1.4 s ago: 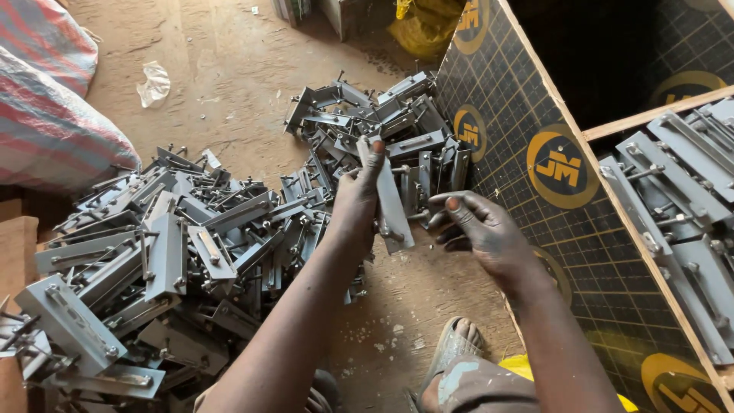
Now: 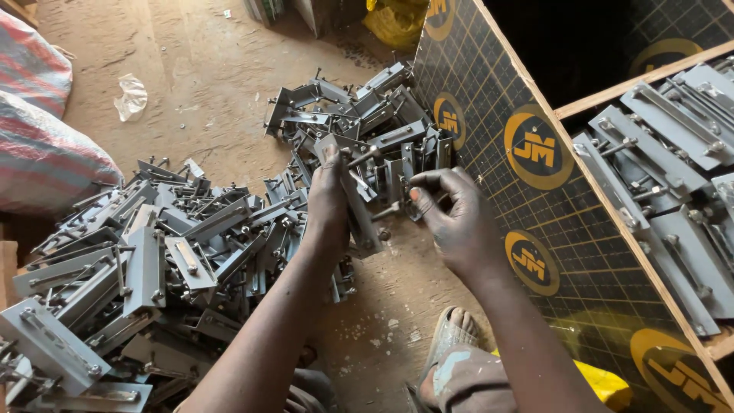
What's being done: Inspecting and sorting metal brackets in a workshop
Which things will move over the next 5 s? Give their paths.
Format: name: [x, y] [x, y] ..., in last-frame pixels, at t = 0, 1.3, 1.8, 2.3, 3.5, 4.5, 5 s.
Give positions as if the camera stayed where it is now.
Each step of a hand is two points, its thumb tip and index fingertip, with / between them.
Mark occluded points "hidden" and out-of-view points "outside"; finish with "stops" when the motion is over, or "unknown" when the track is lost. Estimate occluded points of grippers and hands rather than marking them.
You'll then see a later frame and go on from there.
left hand: [333, 146]/[344, 168] [334, 146]/[347, 161] [355, 155]/[378, 175] unknown
right hand: [412, 192]/[412, 183] [380, 218]/[382, 182] [356, 205]/[357, 190] [374, 208]/[371, 199] [364, 217]/[374, 199] [357, 225]/[364, 214] [364, 217]/[360, 206]

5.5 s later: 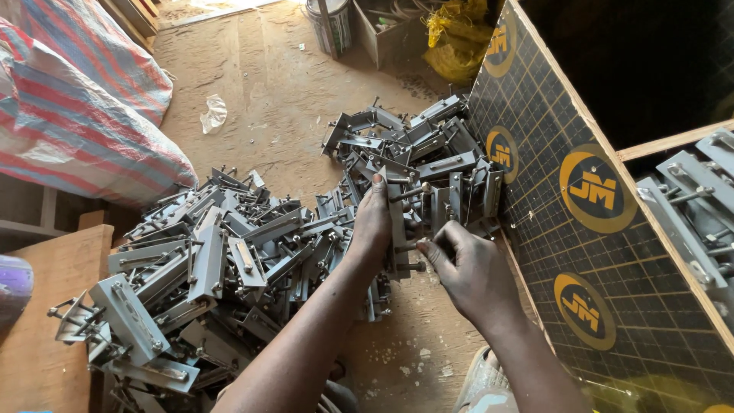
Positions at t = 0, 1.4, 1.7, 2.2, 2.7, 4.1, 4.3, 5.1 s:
left hand: [376, 173]/[399, 189] [385, 174]/[406, 193] [385, 174]/[405, 194] [360, 175]/[393, 191] stops
right hand: [421, 246]/[431, 239] [421, 249]/[419, 247] [419, 248]/[429, 249] [414, 240]/[419, 270] [409, 256]/[416, 242] [415, 262]/[421, 243] [416, 243]/[423, 260] [411, 256]/[419, 254]

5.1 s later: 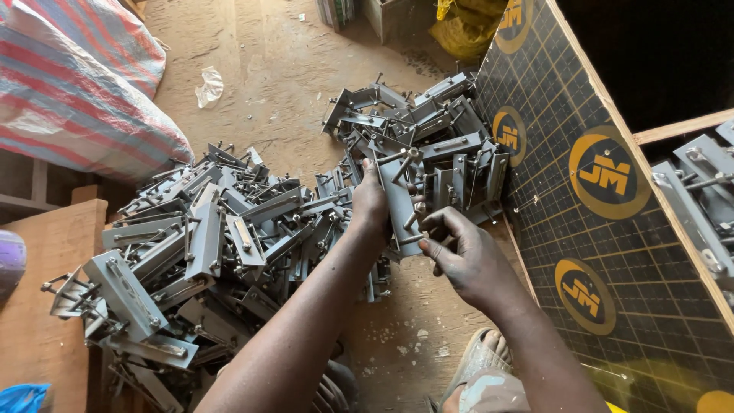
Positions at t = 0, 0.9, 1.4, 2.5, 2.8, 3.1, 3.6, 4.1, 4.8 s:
left hand: [366, 159]/[399, 176] [383, 164]/[393, 185] [384, 161]/[395, 186] [367, 154]/[396, 172] [360, 157]/[396, 167] [363, 156]/[399, 169] [378, 157]/[412, 175] [380, 155]/[411, 177] [385, 154]/[413, 176]
right hand: [417, 237]/[425, 236] [363, 279]/[344, 284] [365, 276]/[345, 280] [412, 242]/[400, 248] [439, 224]/[437, 209] [428, 229]/[422, 227] [419, 235]/[428, 249] [422, 238]/[434, 249] [427, 253]/[433, 239]

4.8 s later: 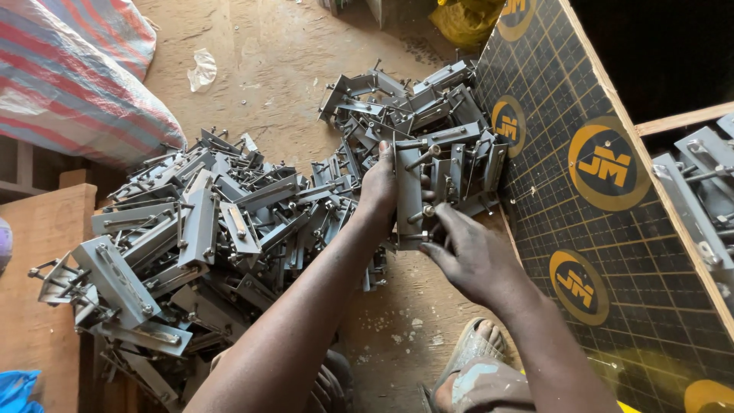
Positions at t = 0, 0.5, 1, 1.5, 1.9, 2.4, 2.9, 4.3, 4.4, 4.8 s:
grey metal bracket with bolts: [409, 195] [423, 217] [428, 222] [429, 216] [427, 214] [428, 213] [429, 215] [431, 200] stops
left hand: [383, 142]/[412, 164] [445, 156]/[455, 189] [447, 165]/[452, 190] [446, 163]/[447, 182] [437, 163]/[442, 183] [437, 161]/[442, 184] [438, 163]/[442, 186] [441, 151]/[442, 178] [441, 153]/[444, 177] [449, 161]/[446, 178]
right hand: [425, 243]/[431, 229] [471, 210]/[476, 188] [465, 211]/[471, 192] [474, 203]/[478, 227] [462, 212]/[471, 223] [461, 202]/[475, 222] [463, 210]/[473, 216] [466, 197]/[477, 206] [467, 197]/[475, 214] [475, 199]/[480, 225]

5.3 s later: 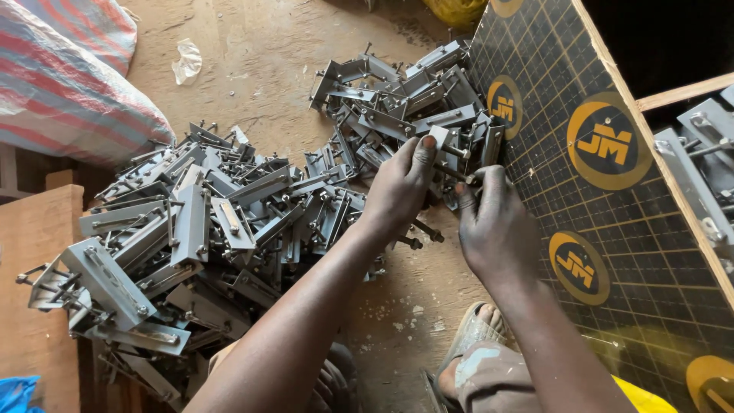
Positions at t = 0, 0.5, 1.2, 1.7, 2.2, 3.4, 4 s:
grey metal bracket with bolts: [425, 186] [431, 189] [431, 189] [430, 191] [432, 191] [436, 197] [435, 201]
left hand: [433, 134]/[435, 162] [442, 145]/[441, 165] [441, 143]/[440, 163] [443, 144]/[441, 163] [445, 146]/[442, 166] [446, 146]/[449, 171] [450, 151]/[449, 177]
right hand: [463, 184]/[474, 186] [476, 175]/[468, 210] [469, 184]/[464, 206] [464, 183]/[465, 214] [463, 178]/[464, 222] [471, 166]/[474, 164] [484, 168]/[484, 180]

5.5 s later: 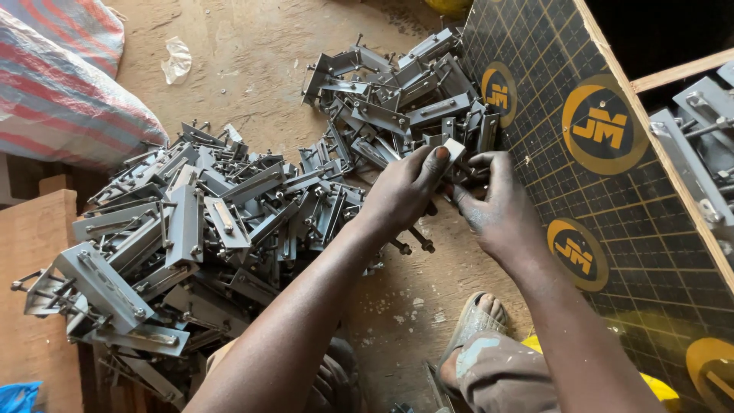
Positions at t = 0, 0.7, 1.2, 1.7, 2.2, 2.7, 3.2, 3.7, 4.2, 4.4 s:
right hand: [452, 185]/[469, 166] [466, 184]/[467, 173] [461, 180]/[463, 171] [467, 179]/[471, 172] [472, 176]/[467, 177] [473, 174]/[468, 181] [461, 179]/[470, 173] [468, 178]/[469, 178] [460, 183]/[471, 168] [468, 175]/[469, 173]

